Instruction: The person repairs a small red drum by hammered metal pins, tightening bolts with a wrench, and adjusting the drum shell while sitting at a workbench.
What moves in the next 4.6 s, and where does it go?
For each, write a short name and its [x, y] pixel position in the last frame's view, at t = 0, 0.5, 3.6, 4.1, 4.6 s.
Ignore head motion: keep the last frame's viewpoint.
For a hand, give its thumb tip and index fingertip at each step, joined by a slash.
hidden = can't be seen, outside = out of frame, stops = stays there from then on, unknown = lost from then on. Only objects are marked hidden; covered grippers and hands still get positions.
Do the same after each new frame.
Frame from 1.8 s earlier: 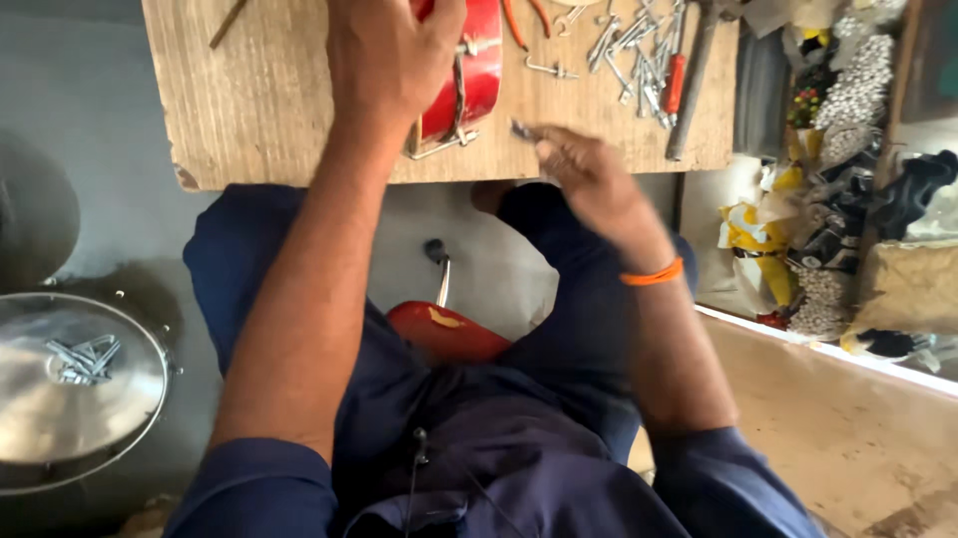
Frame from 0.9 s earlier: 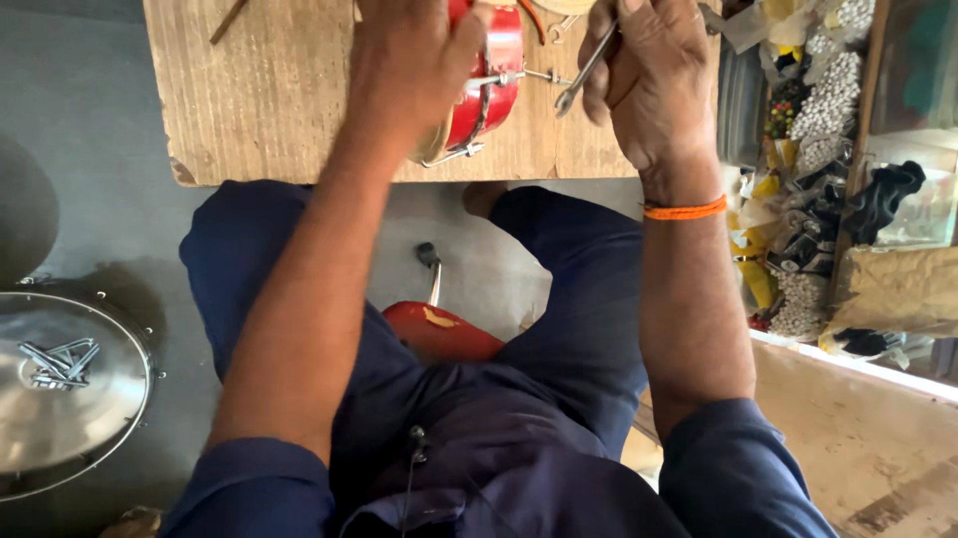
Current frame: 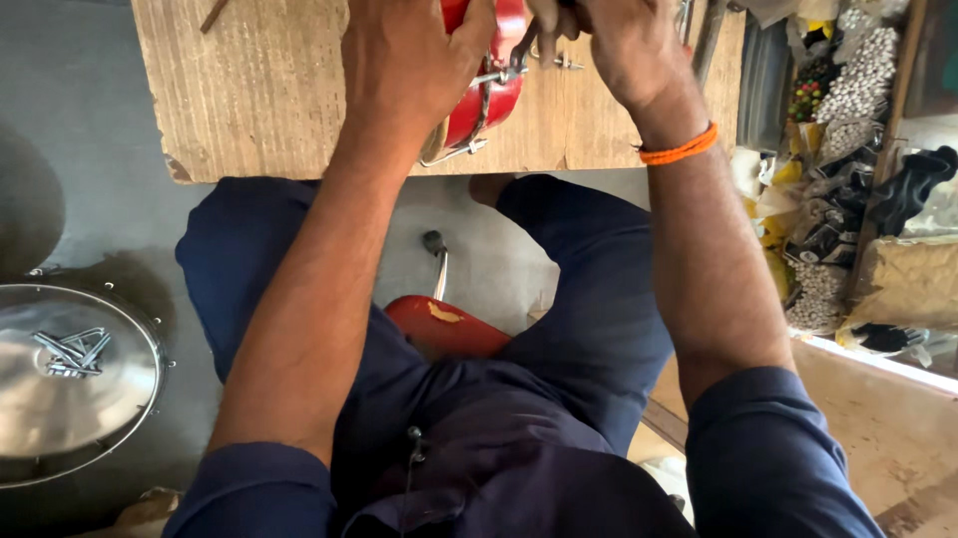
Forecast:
small steel wrench: [525, 45] hidden hidden [518, 107] [527, 102]
left hand: outside [486, 10]/outside [464, 10]/outside outside outside

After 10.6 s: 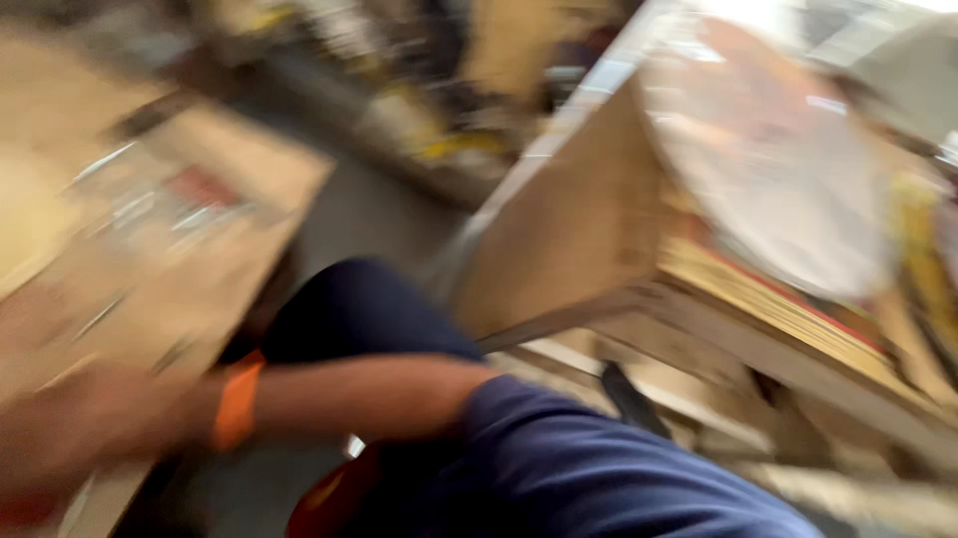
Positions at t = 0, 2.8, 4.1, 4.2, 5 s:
small red drum: hidden [23, 413] outside outside outside
left hand: [43, 270]/[7, 256] [12, 397]/outside [29, 429]/outside stops
right hand: [163, 345]/[106, 334] [82, 377]/[40, 371] [77, 374]/[47, 363] [86, 368]/[41, 367] [73, 375]/[61, 361]

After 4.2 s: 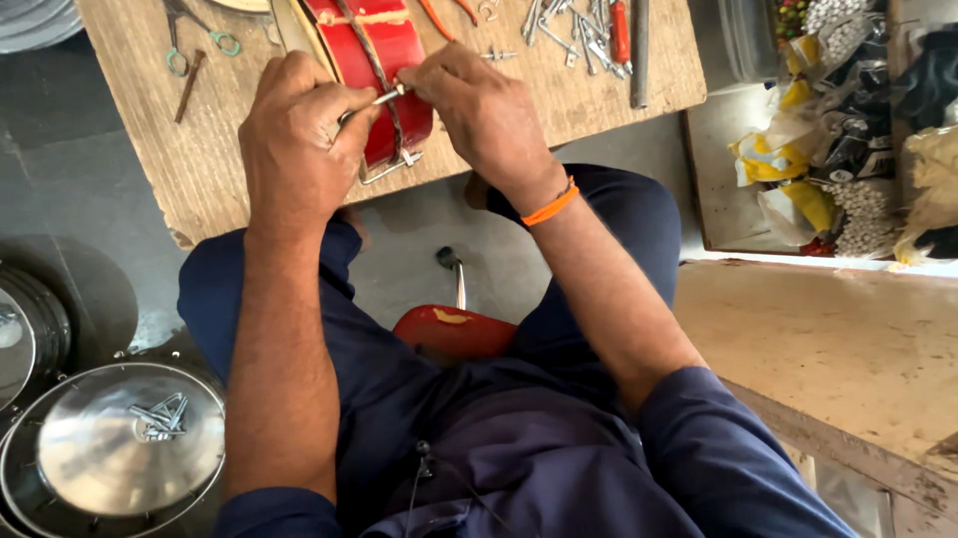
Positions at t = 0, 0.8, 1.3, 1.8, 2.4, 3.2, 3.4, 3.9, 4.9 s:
small red drum: [368, 78] [369, 82] [369, 88] [367, 85] [362, 93] [368, 75] [357, 89] [360, 91] [343, 76]
hooked metal tension bolt: [380, 100] [378, 100] [372, 99] [368, 94] [327, 133] [526, 65] [522, 54] [530, 42] hidden
left hand: [373, 115]/[366, 99] [371, 113]/[364, 104] [368, 110]/[360, 102] [363, 103]/[350, 100] [298, 78]/[281, 129] [398, 85]/[331, 43] [329, 73]/[280, 65] [285, 51]/[296, 76] [343, 59]/[267, 6]
right hand: [428, 93]/[409, 69] [419, 92]/[423, 73] [418, 95]/[406, 62] [419, 80]/[421, 68] [408, 95]/[388, 57] [539, 89]/[545, 92] [539, 82]/[545, 68] [407, 160]/[403, 126] [427, 19]/[435, 36]

